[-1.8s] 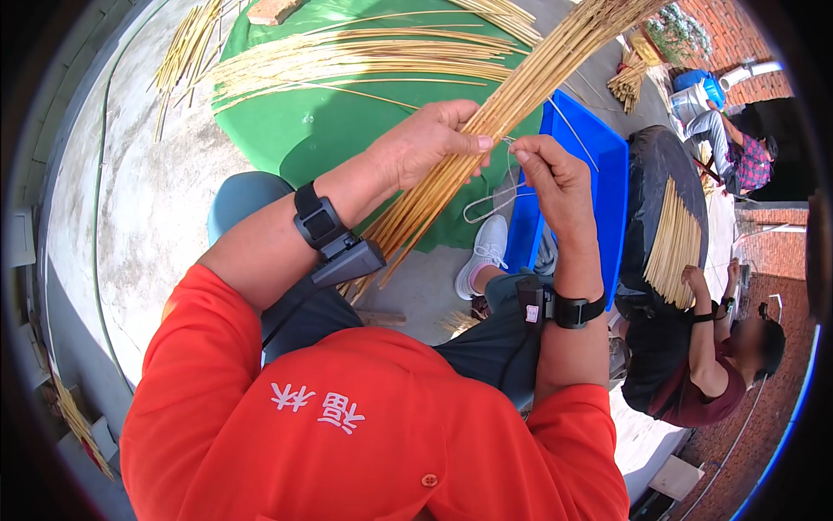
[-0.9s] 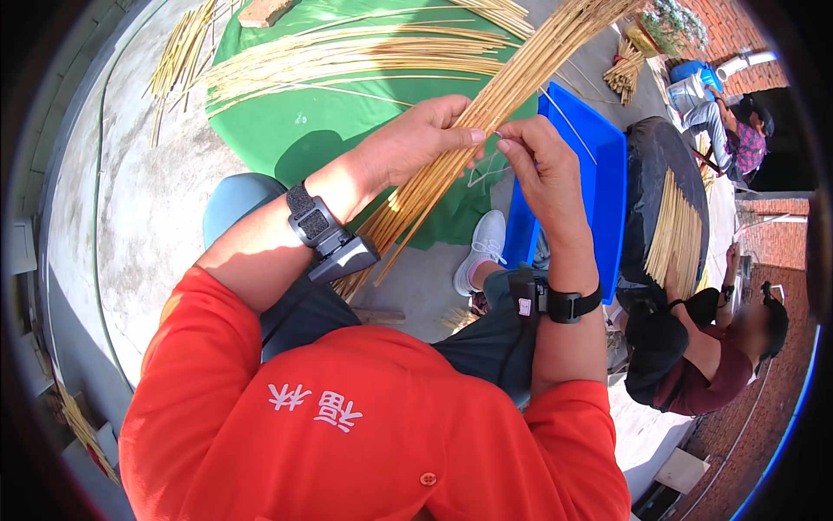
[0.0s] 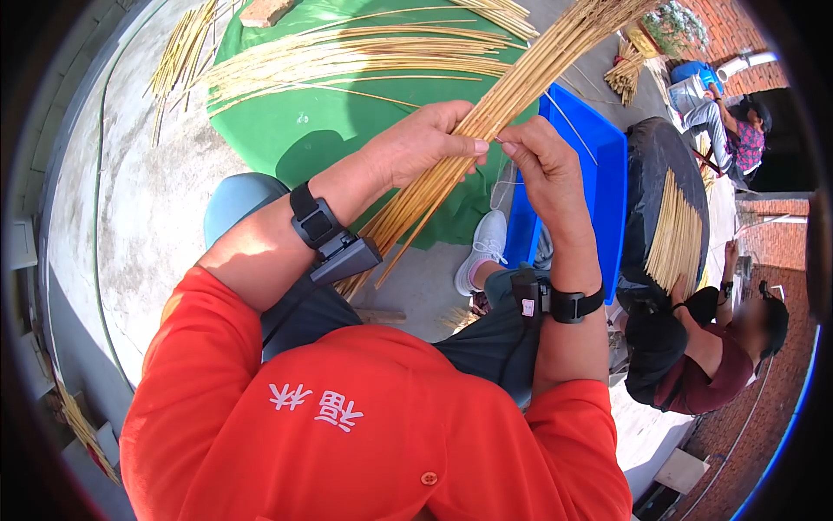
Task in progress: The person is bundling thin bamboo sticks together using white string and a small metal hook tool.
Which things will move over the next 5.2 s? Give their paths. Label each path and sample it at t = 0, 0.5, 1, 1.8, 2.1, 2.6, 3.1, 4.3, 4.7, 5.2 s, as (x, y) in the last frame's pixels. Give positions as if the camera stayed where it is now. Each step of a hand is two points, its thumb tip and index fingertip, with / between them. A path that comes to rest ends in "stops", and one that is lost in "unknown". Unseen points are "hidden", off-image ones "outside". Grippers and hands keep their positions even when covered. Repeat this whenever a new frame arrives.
white string: (496, 189) (480, 201) (478, 198) (446, 234) (445, 221) (444, 230) (479, 190) (446, 228) (437, 211) (399, 233)
right hand: (507, 142)/(501, 133) (508, 147)/(502, 135) (506, 140)/(505, 133) (514, 148)/(516, 144) (513, 149)/(515, 146) (510, 150)/(512, 149) (511, 142)/(516, 140) (504, 138)/(523, 134) stops

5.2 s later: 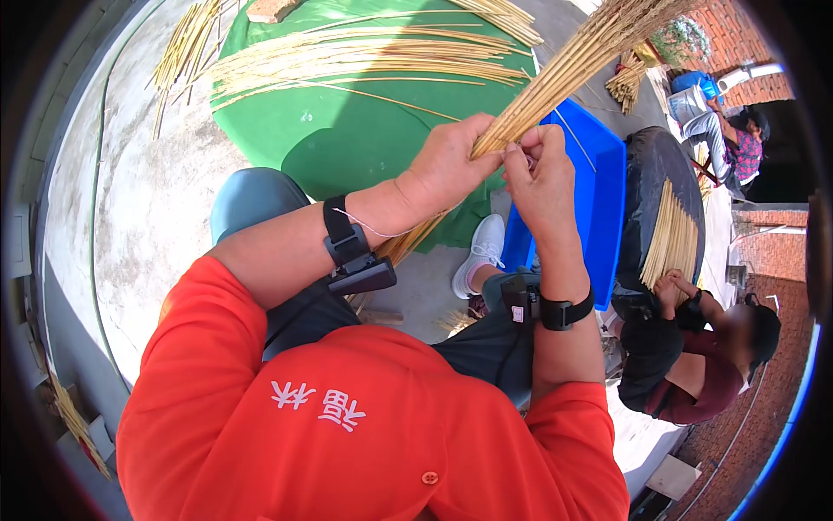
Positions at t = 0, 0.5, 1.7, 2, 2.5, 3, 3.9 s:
bundle of thin bamboo sticks: (501, 133) (501, 133) (494, 121) (490, 126) (486, 119) (481, 104) (460, 66)
white string: (404, 233) (409, 225) (397, 224) (394, 226) (394, 223) (390, 205) (525, 187)
small metal needle-like hook tool: hidden hidden hidden hidden hidden (541, 94) (656, 233)
left hand: (503, 150)/(504, 128) (506, 155)/(498, 135) (501, 137)/(494, 122) (501, 138)/(495, 124) (495, 131)/(481, 121) (488, 118)/(480, 114) (476, 70)/(475, 57)
right hand: (507, 143)/(527, 140) (517, 142)/(523, 127) (502, 131)/(504, 125) (492, 128)/(492, 119) (493, 125)/(500, 119) (542, 108)/(535, 113) (655, 263)/(624, 260)

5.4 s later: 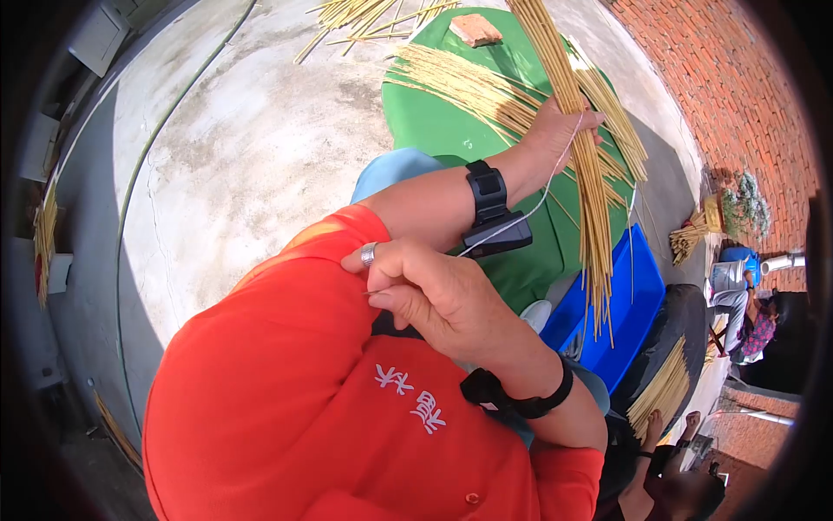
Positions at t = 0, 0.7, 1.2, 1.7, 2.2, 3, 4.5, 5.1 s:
bundle of thin bamboo sticks: (571, 107) (600, 137) (630, 188) (608, 187) (607, 186) (635, 224) (622, 211) (595, 204)
white string: (540, 202) (648, 251) (655, 268) (651, 275) (649, 273) (605, 278) (642, 277) (646, 282)
small metal needle-like hook tool: (370, 293) (744, 306) (734, 316) (724, 325) (716, 332) hidden (708, 329) (711, 356)
left hand: (601, 116)/(587, 105) (621, 161)/(615, 145) (632, 214)/(631, 201) (610, 214)/(609, 200) (614, 211)/(614, 196) (643, 205)/(638, 232) (638, 214)/(626, 218) (600, 229)/(598, 210)
right hand: (395, 286)/(406, 275) (737, 320)/(737, 312) (709, 351)/(704, 349) (714, 359)/(708, 357) (714, 329)/(710, 329) (637, 249)/(640, 250) (707, 322)/(702, 319) (712, 348)/(707, 345)

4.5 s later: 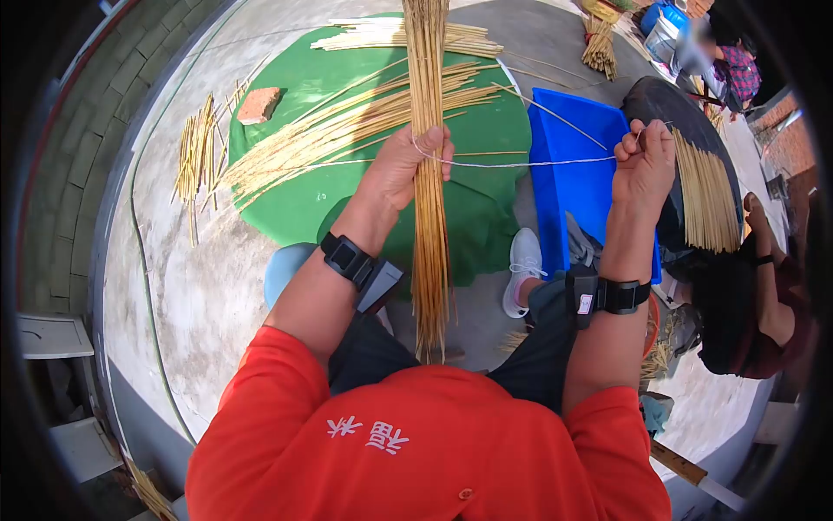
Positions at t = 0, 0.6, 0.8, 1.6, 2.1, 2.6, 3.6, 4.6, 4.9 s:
bundle of thin bamboo sticks: (427, 137) (421, 147) (428, 147) (459, 152) (468, 156) (472, 161) (451, 162) (440, 151) (449, 159)
white string: (521, 164) (541, 156) (550, 155) (487, 200) (490, 204) (485, 209) (551, 184) (556, 179) (515, 200)
small metal needle-like hook tool: (665, 125) (700, 147) (665, 143) (479, 149) hidden hidden (696, 141) (606, 128) (564, 126)
left hand: (438, 122)/(445, 132) (447, 161)/(433, 146) (454, 154)/(436, 137) (438, 117)/(477, 141) (445, 120)/(490, 135) (443, 122)/(495, 131) (467, 177)/(463, 140) (453, 162)/(445, 142) (465, 169)/(460, 142)
right hand: (655, 119)/(648, 121) (692, 137)/(685, 140) (698, 143)/(691, 145) (488, 139)/(492, 142) (480, 128)/(487, 133) (485, 129)/(494, 134) (687, 132)/(678, 133) (761, 205)/(748, 184) (583, 112)/(580, 114)

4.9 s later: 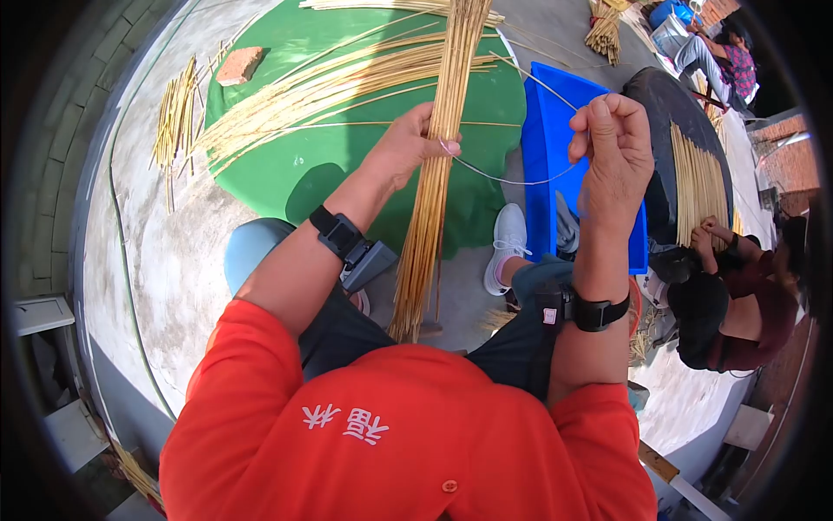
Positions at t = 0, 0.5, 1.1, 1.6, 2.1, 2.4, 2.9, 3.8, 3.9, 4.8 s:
white string: (514, 182) (474, 192) (458, 193) (462, 203) (459, 201) (469, 205) (465, 207) (461, 214) (460, 213) (464, 190)
small metal needle-like hook tool: (582, 111) (500, 120) (465, 137) (458, 136) (458, 139) (454, 140) (451, 141) (465, 135) stops
left hand: (459, 142)/(455, 112) (466, 145)/(464, 110) (462, 149)/(462, 109) (463, 159)/(464, 100) (461, 162)/(461, 103) (459, 162)/(460, 102) (461, 159)/(460, 100) (451, 138)/(451, 99) stops
right hand: (605, 99)/(601, 101) (510, 116)/(511, 116) (473, 141)/(479, 136) (464, 141)/(471, 136) (460, 138)/(468, 140) (459, 142)/(465, 141) (456, 143)/(464, 139) (468, 139)/(473, 138) (469, 142)/(473, 140) (476, 147)/(476, 139)

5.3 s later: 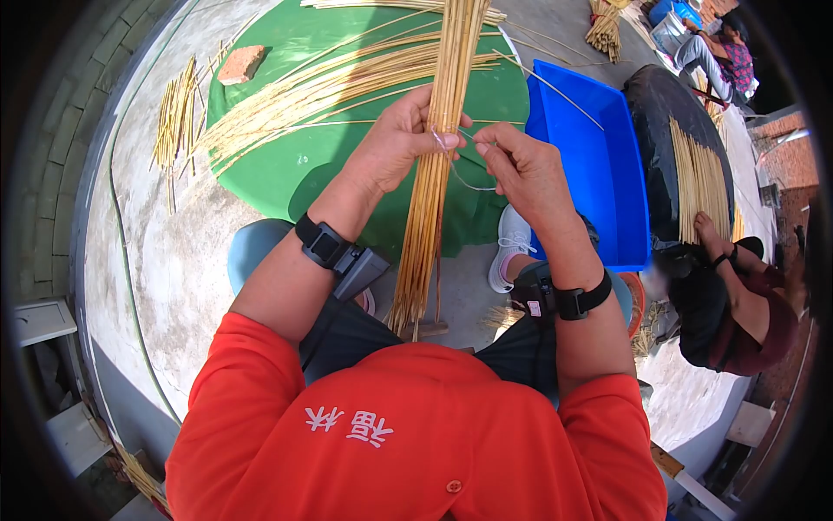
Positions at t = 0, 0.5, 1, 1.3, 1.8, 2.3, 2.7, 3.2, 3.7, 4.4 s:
bundle of thin bamboo sticks: (442, 125) (444, 124) (443, 124) (444, 126) (438, 125) (428, 122) (405, 117) (380, 106) (416, 102) (507, 123)
white string: (469, 186) (477, 185) (477, 195) (476, 197) (485, 180) (485, 158) (488, 118) (482, 115) (472, 168) (508, 184)
small metal needle-like hook tool: (469, 137) (470, 135) (470, 135) (473, 138) (544, 100) (537, 88) (612, 98) (621, 101) (615, 111) (606, 126)
left hand: (462, 133)/(463, 100) (464, 134)/(464, 96) (461, 131)/(464, 101) (465, 134)/(467, 101) (451, 100)/(457, 85) (394, 61)/(444, 76) (336, 57)/(419, 65) (345, 49)/(403, 59) (370, 55)/(434, 72) (470, 68)/(497, 71)
right hand: (482, 147)/(482, 139) (486, 144)/(484, 138) (487, 148)/(486, 140) (490, 148)/(489, 141) (548, 108)/(544, 108) (537, 95)/(535, 98) (596, 103)/(593, 108) (602, 108)/(599, 112) (533, 103)/(536, 112) (518, 85)/(529, 89)

